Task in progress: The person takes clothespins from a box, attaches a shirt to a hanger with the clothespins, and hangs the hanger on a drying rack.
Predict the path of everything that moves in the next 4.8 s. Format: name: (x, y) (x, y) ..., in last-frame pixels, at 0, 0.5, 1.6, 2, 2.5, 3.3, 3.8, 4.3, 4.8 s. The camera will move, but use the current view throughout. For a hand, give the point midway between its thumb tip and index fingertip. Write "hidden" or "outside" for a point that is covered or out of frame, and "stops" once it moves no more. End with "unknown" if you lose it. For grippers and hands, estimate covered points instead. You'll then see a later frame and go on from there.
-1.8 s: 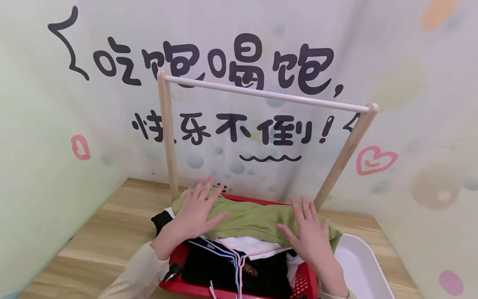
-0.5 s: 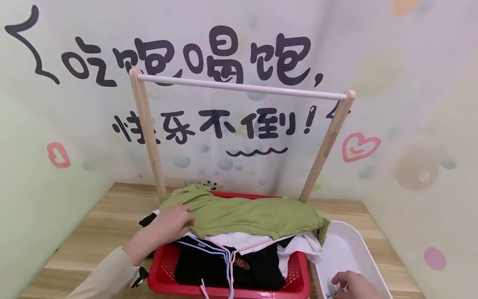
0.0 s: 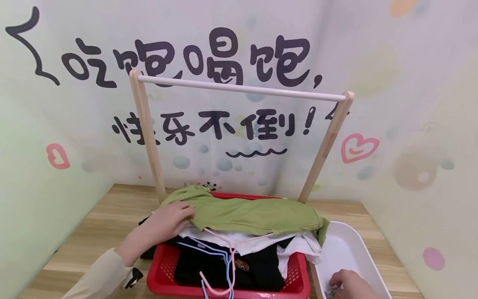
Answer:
green T-shirt: (246, 215) (249, 211) (248, 210) (247, 210) (235, 208) (258, 210) stops
pink hanger: (233, 247) (241, 207) (244, 182) (244, 182) (245, 182) (246, 184) (248, 187) (247, 184) (246, 182)
gray clothespin: hidden (332, 282) (298, 222) (280, 208) (244, 203) (206, 196) (191, 198) (191, 196) (193, 194)
left hand: (190, 221) (192, 204) (192, 192) (192, 192) (192, 193) stops

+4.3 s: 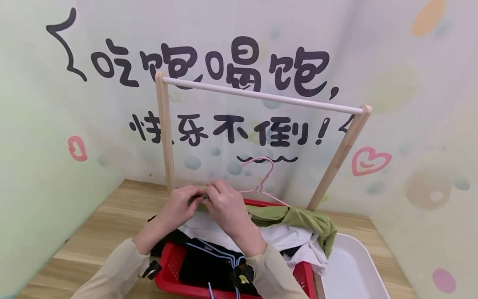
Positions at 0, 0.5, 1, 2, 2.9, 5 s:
green T-shirt: (266, 215) (267, 215) (253, 211) (259, 212) stops
right hand: (202, 196) (213, 193) (239, 204) (316, 238) (343, 298) outside

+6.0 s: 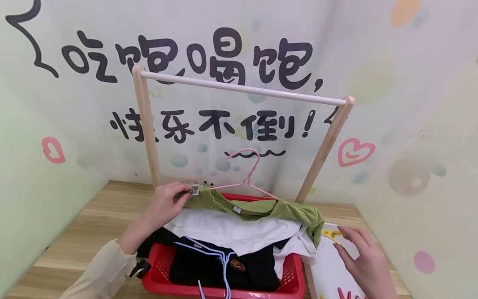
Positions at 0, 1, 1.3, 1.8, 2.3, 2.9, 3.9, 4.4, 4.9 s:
green T-shirt: (246, 208) (247, 209) (247, 208) (247, 209) (247, 209) (247, 208) (246, 197) (252, 195) (255, 191)
pink hanger: (247, 181) (247, 184) (247, 184) (246, 184) (246, 184) (248, 183) (259, 165) (268, 157) (273, 147)
gray clothespin: (195, 190) (194, 194) (194, 194) (194, 195) (194, 194) (194, 191) (203, 170) (212, 158) (219, 146)
yellow clothespin: (332, 235) (295, 206) (294, 206) (294, 204) (292, 204) (294, 205) (308, 192) (314, 189) (320, 184)
left hand: (192, 194) (191, 195) (191, 195) (191, 195) (190, 195) (191, 192) (200, 173) (210, 162) (215, 150)
right hand: (334, 235) (299, 206) (295, 206) (294, 203) (296, 212) (297, 212) (312, 202) (319, 199) (325, 195)

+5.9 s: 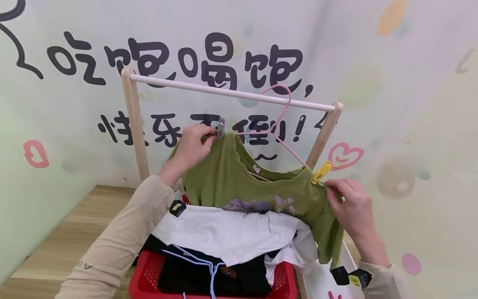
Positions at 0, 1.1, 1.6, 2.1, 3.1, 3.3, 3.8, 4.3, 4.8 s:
yellow clothespin: (321, 173) (315, 179) stops
red clothespin: hidden hidden hidden (334, 298) (334, 298) (334, 298) (335, 295) (335, 292) (335, 289)
left hand: (216, 136) (214, 142) (196, 167) (182, 187) (161, 213) (159, 219) (159, 227) stops
right hand: (326, 187) (318, 193) (334, 208) (338, 225) (333, 269) (333, 279) (331, 293) stops

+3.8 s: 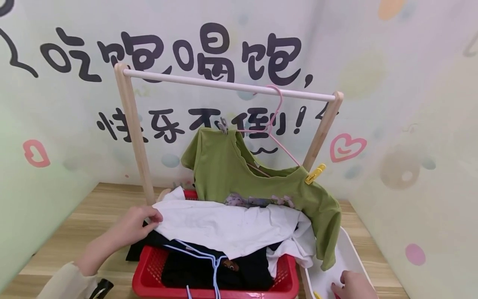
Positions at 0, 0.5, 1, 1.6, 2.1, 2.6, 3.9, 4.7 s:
white T-shirt: (232, 227) (231, 226) (232, 225) (232, 218) (235, 215) (236, 208) stops
light blue hanger: (217, 258) (217, 258) (217, 256) (223, 233) (225, 207) (230, 191) stops
red clothespin: (337, 288) (338, 285) (338, 281) (338, 273) (332, 266) (315, 252) (247, 225) (207, 220)
left hand: (160, 224) (160, 227) (157, 225) (157, 213) (159, 204) (160, 200) stops
right hand: (334, 285) (334, 286) (333, 285) (331, 271) (326, 263) (309, 251) (244, 227) (205, 220)

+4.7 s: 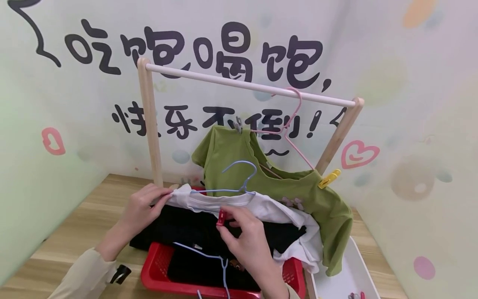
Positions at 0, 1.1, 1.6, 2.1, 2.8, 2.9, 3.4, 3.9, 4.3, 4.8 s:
red clothespin: (222, 218) (179, 200) (175, 198) (173, 199) (174, 194) stops
right hand: (218, 217) (178, 199) (173, 196) (171, 197) (175, 195) (179, 196) (199, 201) (220, 210) (247, 223) (286, 241)

